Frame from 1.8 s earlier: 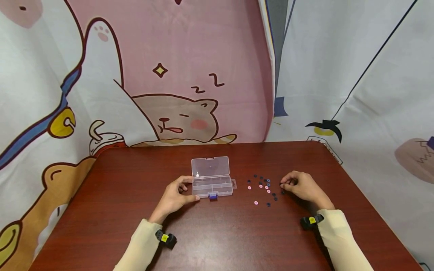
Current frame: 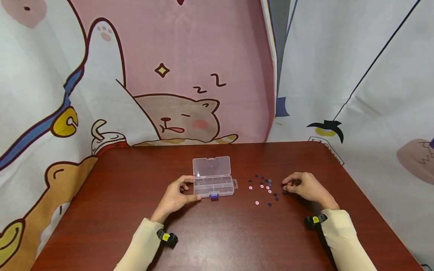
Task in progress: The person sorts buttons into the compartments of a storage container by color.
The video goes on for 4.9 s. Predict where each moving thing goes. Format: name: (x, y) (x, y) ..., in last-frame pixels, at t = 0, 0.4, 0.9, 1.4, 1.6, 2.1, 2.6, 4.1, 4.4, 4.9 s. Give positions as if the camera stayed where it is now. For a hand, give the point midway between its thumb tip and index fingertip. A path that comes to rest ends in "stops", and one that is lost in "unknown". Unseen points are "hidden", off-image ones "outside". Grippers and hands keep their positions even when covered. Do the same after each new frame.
small black button: (283, 184) (283, 185) (283, 185) (282, 185) (281, 183) (273, 181) (262, 179) (231, 177) (229, 176) hidden
right hand: (291, 187) (290, 187) (289, 187) (289, 186) (288, 185) (280, 183) (268, 181) (237, 179) stops

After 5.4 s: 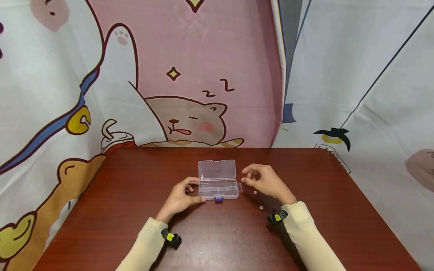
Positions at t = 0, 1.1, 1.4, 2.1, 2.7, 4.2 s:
right hand: (248, 178) (277, 183) (284, 185) (294, 194) (296, 199) (295, 198)

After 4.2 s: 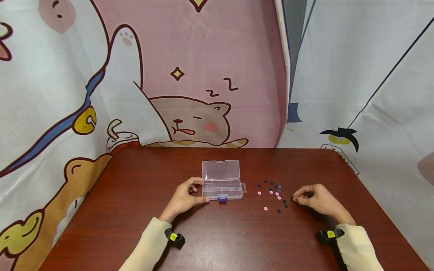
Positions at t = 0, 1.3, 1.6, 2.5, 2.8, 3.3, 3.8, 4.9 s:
small black button: (292, 199) hidden hidden (318, 211) (318, 210) stops
right hand: (300, 199) (312, 197) (318, 204) (325, 214) stops

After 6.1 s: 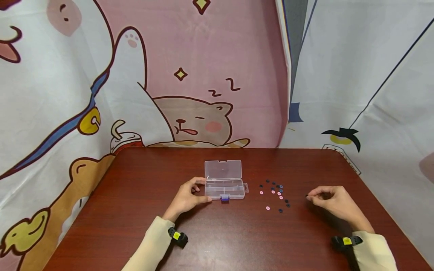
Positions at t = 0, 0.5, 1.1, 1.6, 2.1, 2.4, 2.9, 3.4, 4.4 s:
small black button: (307, 196) (296, 189) (281, 184) (269, 181) (257, 179) (251, 178) (242, 178) (232, 186) (232, 186)
right hand: (314, 198) (303, 191) (288, 185) (276, 183) (264, 182) (257, 181) (248, 181) (245, 181) (255, 183)

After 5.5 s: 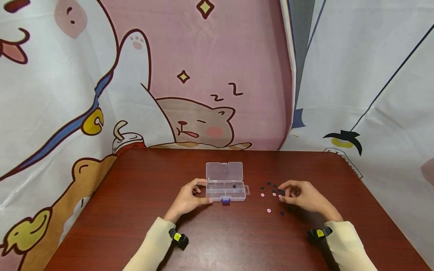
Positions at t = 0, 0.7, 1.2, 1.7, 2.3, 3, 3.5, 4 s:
small black button: (290, 206) (290, 206) (290, 208) (289, 208) (281, 207) stops
right hand: (286, 196) (297, 210) (298, 210) (298, 210) (298, 210) (296, 205) stops

